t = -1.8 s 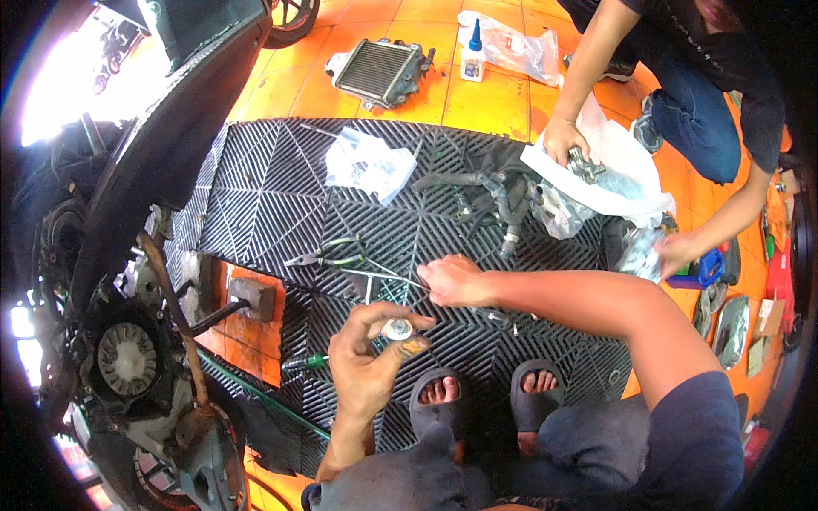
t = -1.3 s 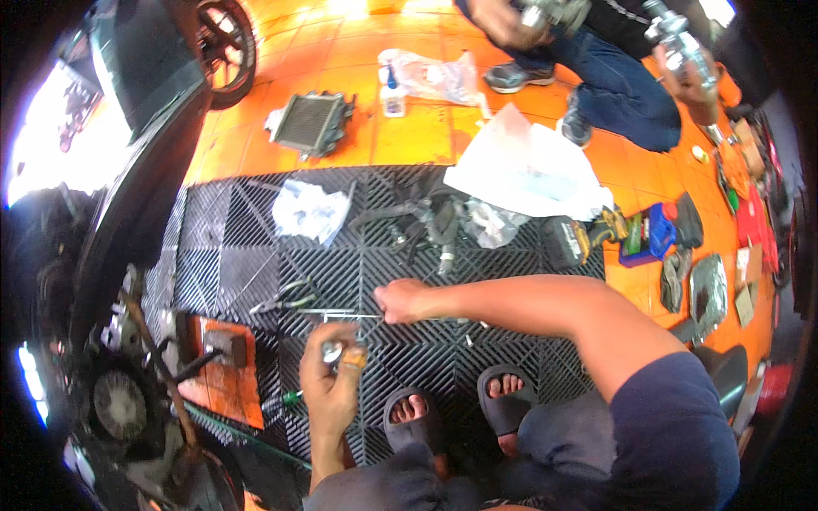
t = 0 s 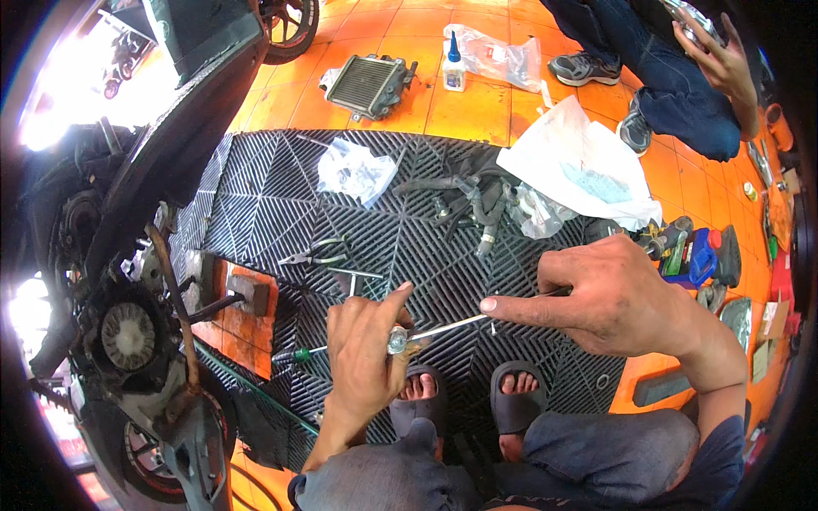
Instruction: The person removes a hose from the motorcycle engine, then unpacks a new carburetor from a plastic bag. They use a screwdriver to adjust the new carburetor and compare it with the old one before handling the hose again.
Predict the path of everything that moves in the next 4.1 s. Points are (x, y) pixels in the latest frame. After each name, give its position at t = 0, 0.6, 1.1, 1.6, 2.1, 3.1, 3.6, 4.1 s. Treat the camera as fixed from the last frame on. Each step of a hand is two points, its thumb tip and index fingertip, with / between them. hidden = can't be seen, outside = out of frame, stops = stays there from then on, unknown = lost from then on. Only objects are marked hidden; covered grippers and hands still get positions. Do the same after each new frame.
small sealant tube: (397, 341) (389, 324) (384, 327) (393, 331) (397, 337) (384, 337) (375, 325) (357, 323)
long black-handled screwdriver: (481, 318) (457, 312) (463, 311) (473, 310) (475, 310) (460, 319) (450, 316) (448, 289)
left hand: (417, 331)/(404, 285) (395, 323)/(381, 268) (406, 315)/(377, 268) (423, 329)/(403, 280) (430, 339)/(420, 297) (423, 332)/(404, 304) (405, 317)/(391, 297) (395, 307)/(377, 299)
right hand: (545, 309)/(488, 311) (533, 341)/(483, 298) (531, 319)/(478, 300) (536, 303)/(481, 298) (542, 298)/(486, 295) (509, 311)/(463, 306) (486, 314)/(447, 300) (474, 304)/(444, 281)

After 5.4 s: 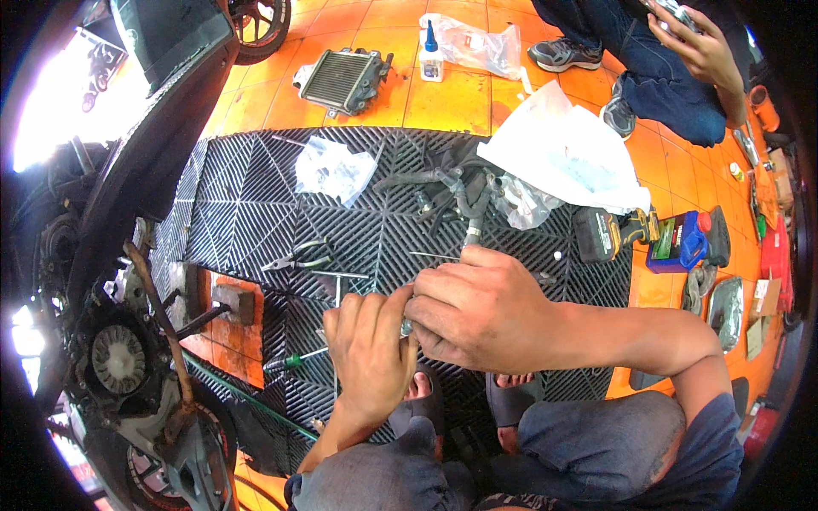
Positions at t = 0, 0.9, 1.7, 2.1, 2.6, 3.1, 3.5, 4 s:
small sealant tube: (405, 330) (388, 322) (419, 331) (410, 332) (392, 326) (398, 332) (395, 339) (391, 316)
left hand: (408, 329)/(402, 304) (409, 326)/(389, 270) (416, 327)/(420, 325) (407, 322)/(413, 325) (399, 317)/(398, 321) (405, 326)/(402, 315) (399, 330)/(397, 318) (391, 304)/(385, 295)
right hand: (429, 335)/(425, 312) (489, 204)/(470, 190) (481, 197)/(479, 185) (477, 196)/(473, 182) (417, 342)/(384, 283) (419, 351)/(385, 319) (422, 356)/(380, 320) (426, 325)/(399, 270)

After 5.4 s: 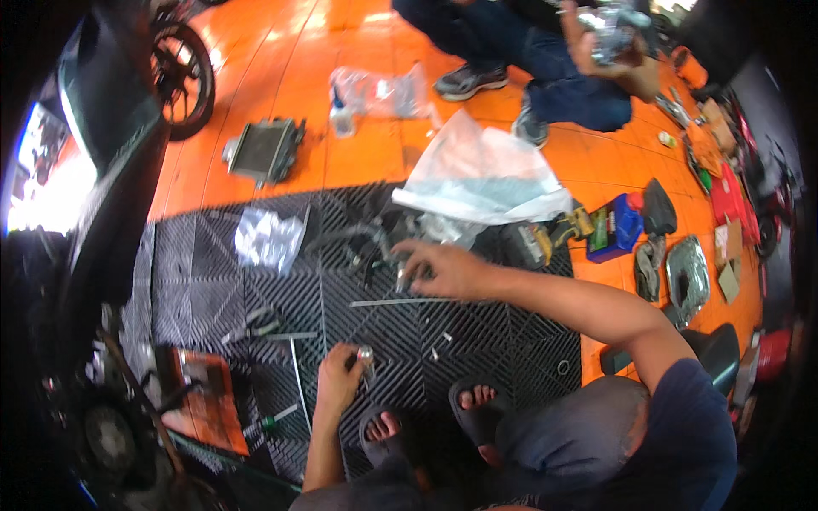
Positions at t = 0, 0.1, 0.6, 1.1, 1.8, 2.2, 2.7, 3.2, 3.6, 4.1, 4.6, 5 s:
small sealant tube: (367, 364) (371, 361) (365, 355) (354, 356) (353, 362) (378, 363) (401, 366) (399, 376) (401, 381) (403, 377) (389, 403) (379, 427)
small white tube cap: (492, 275) (492, 275) (492, 275) (492, 275) (493, 276) (465, 298) (415, 353) (413, 366) (412, 366) hidden hidden hidden
left hand: (367, 361)/(359, 354) (374, 358)/(366, 352) (366, 358)/(362, 351) (356, 360)/(352, 354) (356, 365)/(352, 363) (383, 369)/(378, 361) (409, 374)/(403, 362) (404, 387)/(403, 368) (408, 387)/(410, 369) (413, 378)/(407, 364) (403, 379)/(409, 376) (384, 410)/(409, 403)
right hand: (419, 288)/(398, 251) (435, 268)/(420, 233) (414, 260)/(392, 227) (414, 306)/(383, 294) (499, 284)/(478, 260) (472, 308)/(449, 284) (433, 356)/(398, 340) (434, 366)/(399, 356) (419, 372)/(401, 353) (407, 359)/(396, 334) (414, 376)/(376, 356) (433, 397)/(383, 402)

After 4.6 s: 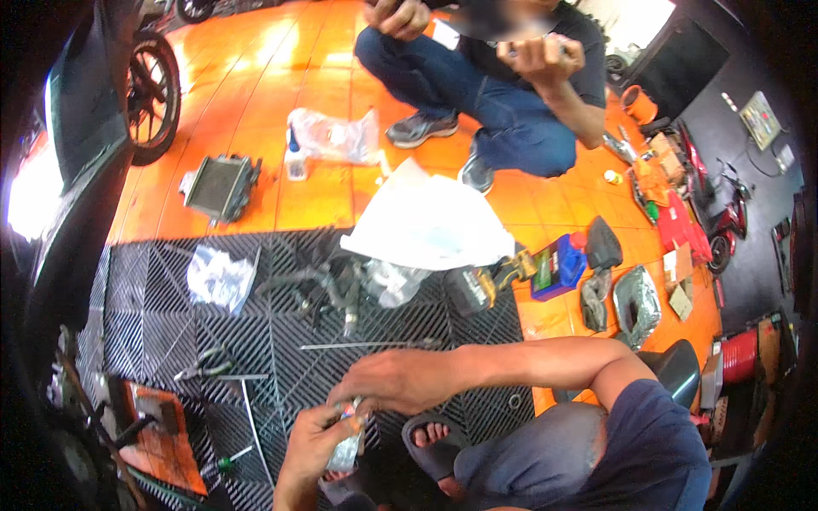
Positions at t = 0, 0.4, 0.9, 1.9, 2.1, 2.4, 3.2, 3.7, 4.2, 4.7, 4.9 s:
small sealant tube: (345, 441) (337, 464) (337, 454) (349, 439) (346, 417) (338, 391) (330, 407) stops
small white tube cap: hidden hidden (357, 418) (351, 386) (350, 380) (349, 372) (337, 387) stops
new silver carburetor: (537, 51) (537, 51) (537, 51) (537, 51) (537, 51) (537, 51) (510, 67) (510, 85) (446, 201) (403, 361) (413, 344)
left hand: (357, 418)/(363, 415) (340, 448)/(364, 442) (346, 435)/(364, 427) (360, 424)/(358, 408) (358, 415)/(351, 399) (349, 396)/(339, 381) (319, 414)/(309, 399) (325, 416)/(315, 403) (336, 410)/(331, 395) (329, 346)/(319, 332) (347, 307)/(332, 279)
right hand: (367, 414)/(330, 395) (387, 434)/(340, 439) (373, 434)/(339, 418) (357, 415)/(329, 387) (350, 407)/(329, 382) (351, 368)/(332, 318) (497, 60)/(536, 22) (498, 94)/(525, 27) (426, 247)/(451, 105) (405, 376)/(376, 327) (411, 360)/(395, 308)

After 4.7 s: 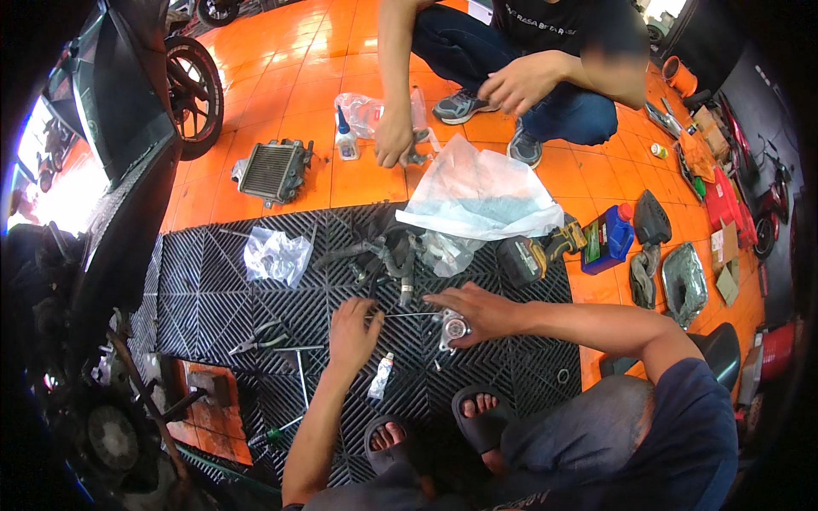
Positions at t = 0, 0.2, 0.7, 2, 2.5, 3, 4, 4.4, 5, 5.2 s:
new silver carburetor: (452, 330) (463, 313) (465, 254) (444, 298) (435, 298) (423, 298) stops
black branched rubber hose assembly: (381, 261) (381, 261) (381, 261) (290, 340) (290, 335) (318, 334) (317, 321) (317, 314) (322, 307) (321, 308)
left hand: (381, 317)/(371, 303) (398, 278)/(383, 252) (408, 282)/(365, 235) (293, 345)/(325, 313) (287, 340)/(311, 321) (320, 346)/(336, 326) (314, 341)/(329, 315) (316, 335)/(334, 313) (327, 335)/(342, 315) (324, 334)/(342, 317)
right hand: (455, 345)/(426, 296) (460, 329)/(445, 277) (459, 267)/(462, 219) (448, 314)/(439, 274) (383, 353)/(352, 319) (388, 383)/(341, 325) (400, 375)/(345, 333) (402, 368)/(351, 342) stops

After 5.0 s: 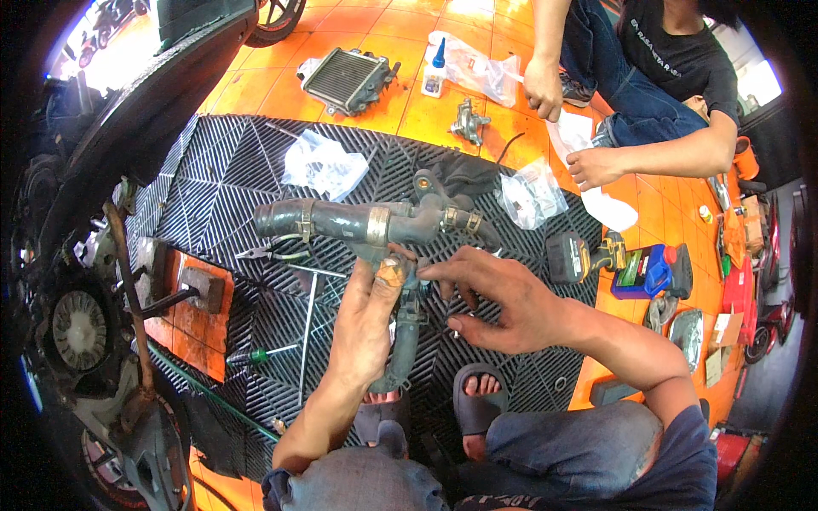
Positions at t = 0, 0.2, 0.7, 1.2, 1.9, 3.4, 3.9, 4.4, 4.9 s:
black branched rubber hose assembly: (397, 233) (396, 234) (394, 234) (364, 297) (418, 351) (411, 350) (413, 350) (414, 349) (395, 346)
left hand: (389, 266)/(404, 248) (386, 264)/(404, 251) (392, 270)/(415, 266) (402, 293)/(381, 249) (424, 347)/(421, 356) (419, 344)/(412, 355) (418, 347)/(415, 350) (417, 346)/(413, 343) (421, 333)/(385, 279)
right hand: (455, 325)/(423, 273) (456, 322)/(423, 278) (466, 320)/(438, 277) (482, 288)/(449, 254) (491, 337)/(455, 290) (502, 361)/(468, 326) (498, 367)/(460, 326) (491, 366)/(458, 321) (539, 260)/(489, 228)

